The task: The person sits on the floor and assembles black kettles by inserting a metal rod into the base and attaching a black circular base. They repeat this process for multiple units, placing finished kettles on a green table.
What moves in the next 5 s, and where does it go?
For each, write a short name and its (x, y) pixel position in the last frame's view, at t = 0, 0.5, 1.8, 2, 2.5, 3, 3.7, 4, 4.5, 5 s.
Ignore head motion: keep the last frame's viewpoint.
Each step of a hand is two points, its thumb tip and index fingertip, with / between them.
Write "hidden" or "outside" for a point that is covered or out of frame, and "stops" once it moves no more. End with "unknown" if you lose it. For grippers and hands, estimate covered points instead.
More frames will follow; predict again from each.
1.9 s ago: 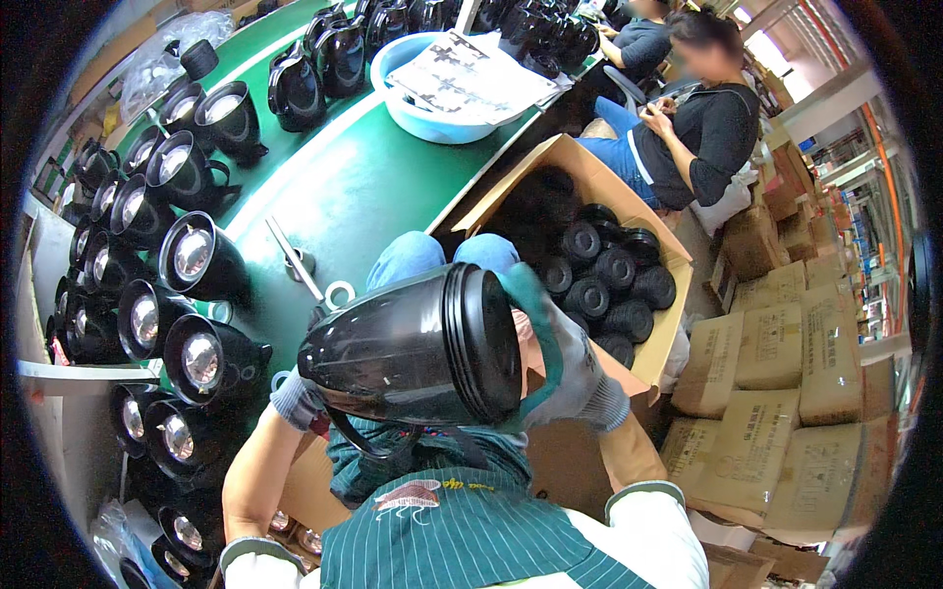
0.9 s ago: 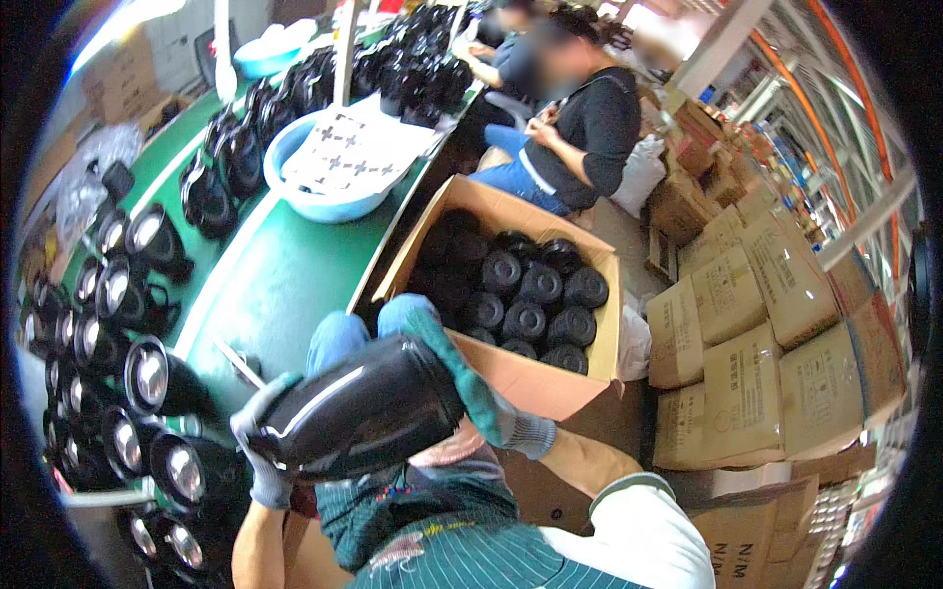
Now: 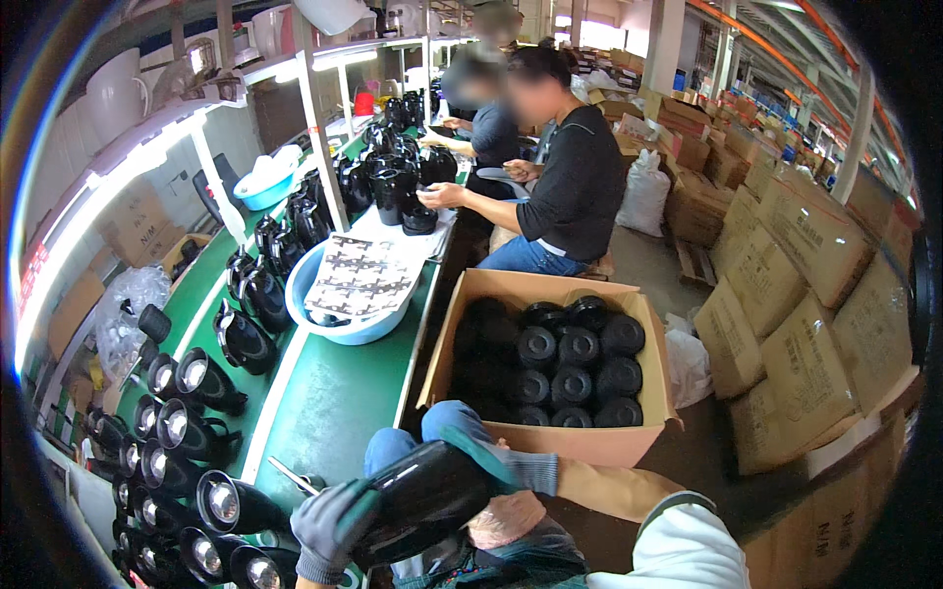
black kettle: (413, 501) (405, 516) (434, 468) (461, 529) (452, 544) (452, 544) (452, 544) (450, 543) (447, 541) (409, 495)
metal T-handle wrench: (299, 479) (299, 479) (299, 479) (299, 479) (335, 457) (413, 492) (415, 503) (424, 499) (310, 462) (319, 476)
black round kettle base: (474, 464) (463, 479) (452, 416) (437, 497) (436, 513) (436, 513) (434, 527) (431, 519) (437, 518) (448, 487)
left hand: (362, 501)/(355, 489) (349, 520)/(340, 502) (414, 531)/(393, 513) (407, 561)/(412, 537) (343, 485)/(321, 454) (434, 529)/(395, 485) (434, 461)/(442, 441) (492, 435)/(500, 459) (317, 477)/(316, 477) (333, 502)/(305, 486)
right hand: (455, 456)/(435, 417) (447, 468)/(427, 435) (466, 400)/(435, 396) (469, 513)/(422, 472) (459, 492)/(430, 450) (405, 445)/(387, 450) outside/(466, 570) outside/(415, 579) (458, 562)/(439, 496) (461, 547)/(445, 479)

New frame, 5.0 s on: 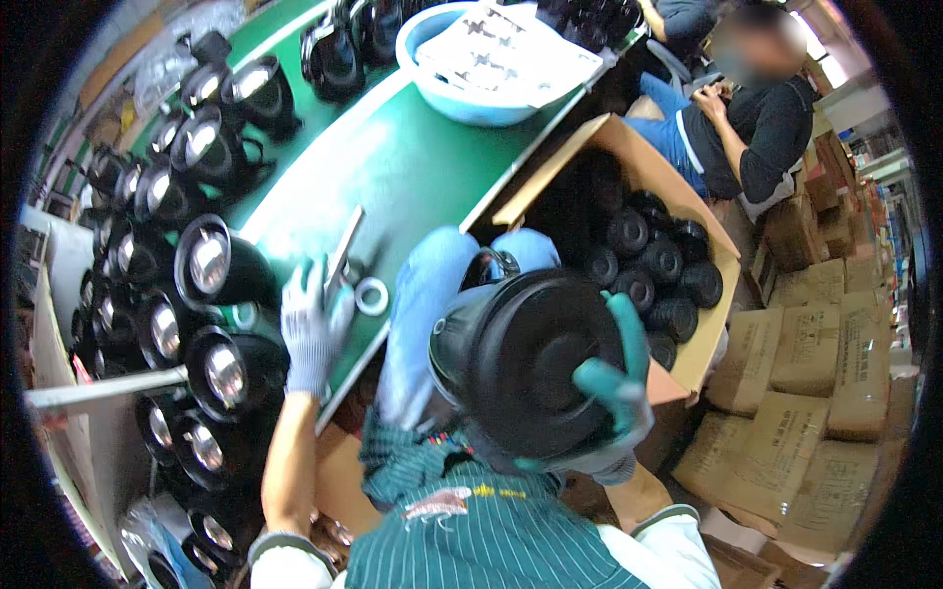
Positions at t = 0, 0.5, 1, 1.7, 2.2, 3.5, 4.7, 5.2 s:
black kettle: (494, 353) (387, 137) (355, 68) (349, 54) (349, 54) (349, 54) (349, 54) hidden
black kettle: (262, 97) (262, 97) (262, 97) (274, 118) (420, 316) (401, 328) (444, 354) (437, 349)
black round kettle base: (548, 365) (446, 135) hidden hidden hidden hidden hidden hidden
black round kettle base: hidden hidden hidden hidden hidden (675, 315) (545, 342) (546, 342)
left hand: (346, 295)/(320, 262) (379, 191)/(352, 141) (348, 66)/(334, 42) (251, 148)/(250, 118) (338, 359)/(298, 301) (427, 324)/(414, 277) (378, 345)/(386, 306) (371, 339)/(368, 304)
right hand: (516, 448)/(582, 369) (476, 124)/(417, 131) (376, 86)/(350, 106) (330, 139)/(325, 53) (531, 402)/(579, 300) (688, 303)/(696, 311) (568, 328)/(523, 308) (501, 387)/(518, 300)

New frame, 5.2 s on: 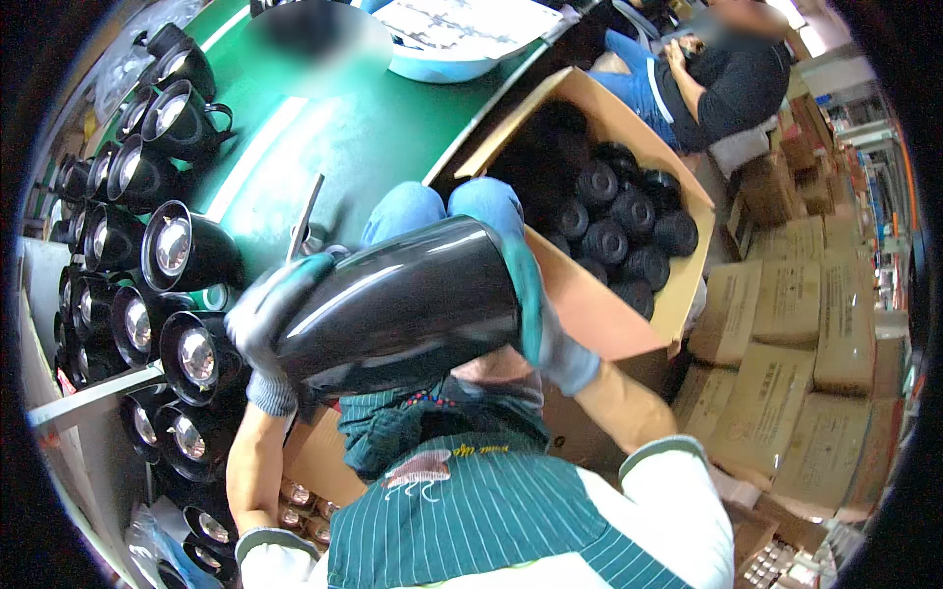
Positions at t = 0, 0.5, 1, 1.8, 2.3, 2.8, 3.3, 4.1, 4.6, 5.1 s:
black kettle: (401, 309) (396, 330) (477, 336) (449, 380) (449, 380) (449, 380) (449, 380) (446, 379) (444, 378) (439, 388)
metal T-handle wrench: (308, 225) (308, 225) (308, 225) (448, 298) (449, 332) (445, 332) (442, 316) (455, 283) (448, 301) (417, 299)
black round kettle base: (508, 287) (513, 328) (486, 300) (461, 335) (454, 354) (443, 359) (440, 351) (443, 343) (444, 339) (438, 350)
left hand: (325, 301)/(320, 266) (336, 311)/(336, 289) (366, 330)/(375, 291) (459, 358)/(426, 290) (418, 345)/(418, 282) (426, 290)/(420, 313) (485, 239)/(471, 243) (479, 295)/(435, 274) (485, 323)/(437, 306) (456, 345)/(401, 300)
right hand: (466, 338)/(475, 247) (514, 361)/(486, 237) (474, 328)/(459, 252) (470, 226)/(427, 230) (513, 280)/(465, 273) (527, 320)/(531, 352) (494, 441)/(496, 419) (418, 457)/(419, 419) (496, 290)/(529, 262) (427, 237)/(429, 248)

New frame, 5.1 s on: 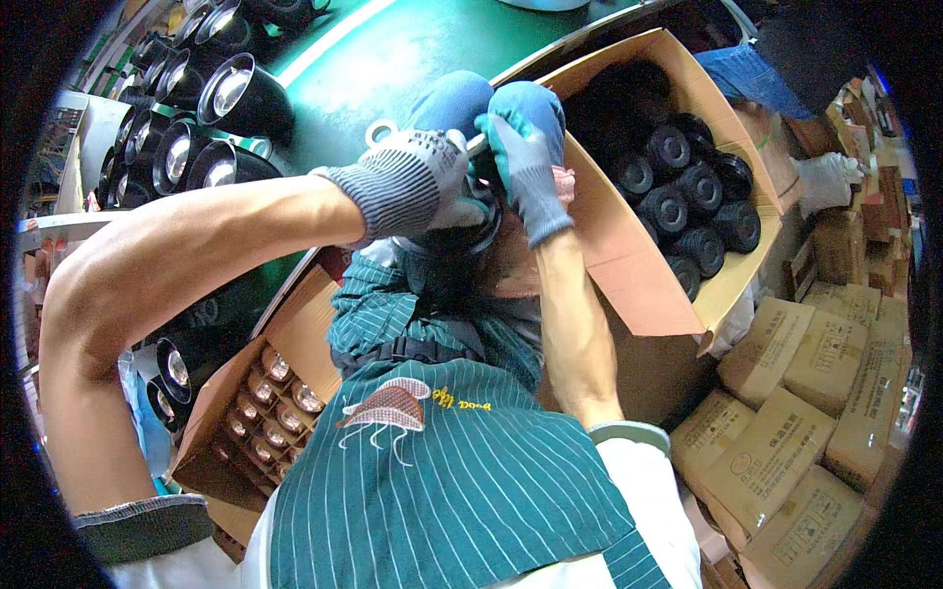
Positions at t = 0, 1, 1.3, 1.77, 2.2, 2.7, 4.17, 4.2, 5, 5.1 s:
black kettle: (446, 262) (448, 238) (477, 170) outside outside stops
black kettle: outside outside outside outside outside outside (390, 114) (362, 101) (421, 166) (433, 157)
metal T-handle wrench: (454, 165) (383, 69) (373, 84) (375, 66) stops
black round kettle base: (458, 221) (460, 200) (521, 123) outside hidden hidden hidden hidden hidden hidden
black round kettle base: hidden hidden hidden hidden hidden hidden hidden hidden (635, 170) (646, 123)
left hand: (478, 219)/(438, 162) (401, 88)/(379, 65) (388, 96)/(360, 64) (390, 18)/outside outside outside (391, 117)/(408, 113) (387, 127)/(406, 129) (400, 149)/(425, 140) (415, 148)/(434, 137)
right hand: (483, 114)/(481, 126) (431, 258)/(479, 184) (489, 198)/(566, 111) (516, 23)/(469, 31) (526, 48)/(476, 37) (517, 44)/(472, 41) (626, 137)/(614, 140) (633, 137)/(627, 139) (612, 176)/(662, 164) (617, 140)/(659, 104)

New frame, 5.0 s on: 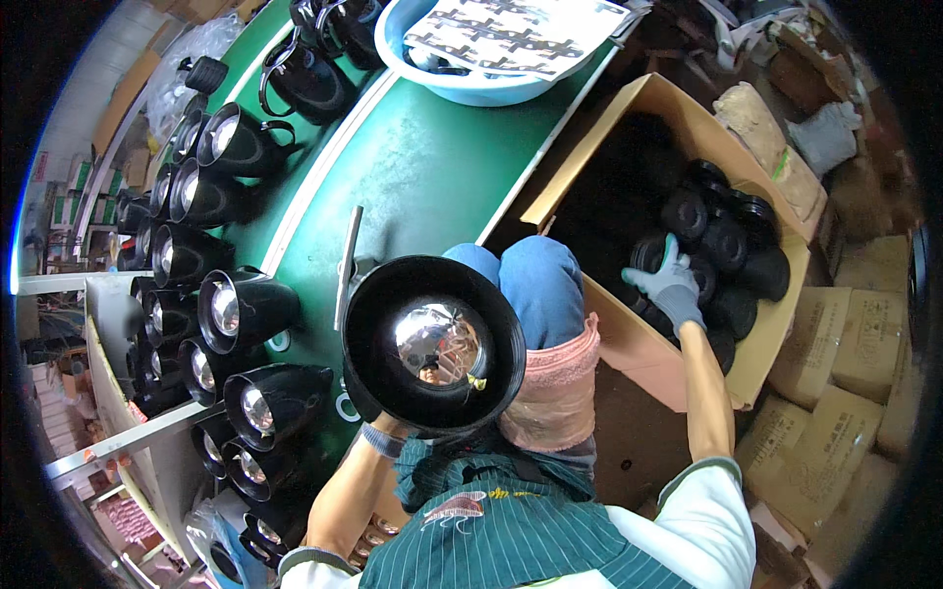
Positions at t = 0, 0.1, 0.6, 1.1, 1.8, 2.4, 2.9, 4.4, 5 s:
black kettle: (433, 348) (443, 343) (421, 414) (410, 429) (420, 436) (429, 404) (408, 414) (491, 435) (480, 448)
metal T-handle wrench: (352, 268) (352, 268) (352, 268) (352, 268) (352, 268) (352, 268) (352, 268) (357, 267) (487, 385)
black round kettle base: (650, 259) (656, 255) (470, 477) (482, 457) (479, 517) (523, 453) (485, 463) (488, 423) (482, 433)
left hand: (407, 344)/(429, 323) (422, 351)/(437, 323) (391, 404)/(414, 370) (368, 407)/(364, 383) (379, 396)/(390, 379) (379, 388)/(383, 359) (354, 395)/(362, 370) (362, 294)/(332, 264) (464, 429)/(483, 365)
right hand: (627, 277)/(676, 239) (626, 297)/(667, 213) (479, 527)/(447, 426) (479, 517)/(473, 376) (466, 552)/(469, 459) (504, 478)/(502, 370) (482, 490)/(501, 366) (494, 452)/(480, 372) (579, 332)/(507, 315)

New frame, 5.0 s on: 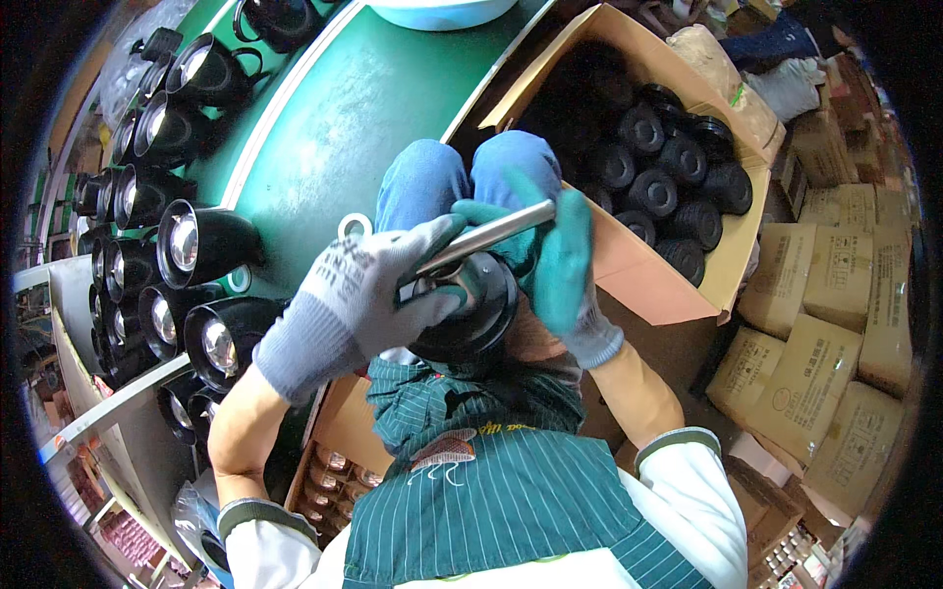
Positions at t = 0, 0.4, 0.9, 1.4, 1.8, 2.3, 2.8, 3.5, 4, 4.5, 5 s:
black kettle: (463, 339) (463, 339) (463, 339) (463, 339) (463, 339) (463, 339) (461, 186) (304, 16) outside stops
black kettle: (211, 72) (211, 72) (211, 72) (211, 72) (211, 72) (211, 72) (211, 72) (211, 72) (218, 54) (219, 89) (421, 230)
metal T-handle wrench: (464, 253) (430, 243) (429, 283) (443, 304) (475, 298) (362, 213) (324, 208) (318, 219) stops
black round kettle base: (466, 302) (441, 314) (416, 327) (447, 326) (457, 318) (460, 303) (557, 109) hidden hidden hidden hidden
left hand: (445, 301)/(459, 224) (493, 319)/(424, 253) (533, 323)/(469, 248) (405, 256)/(445, 191) (528, 197)/(543, 195) (285, 193)/(333, 192) (339, 240)/(301, 213) (301, 38)/outside (225, 79)/(211, 52) (215, 145)/(207, 110) (340, 280)/(346, 257)
right hand: (555, 191)/(476, 195) (407, 193)/(381, 201) (405, 205)/(393, 225) (578, 258)/(564, 328) (489, 448)/(505, 423) (481, 399)/(475, 256) (596, 135)/(559, 108) (351, 26)/(325, 44) (325, 8)/(309, 22) (284, 115)/(229, 71) (549, 345)/(579, 305)

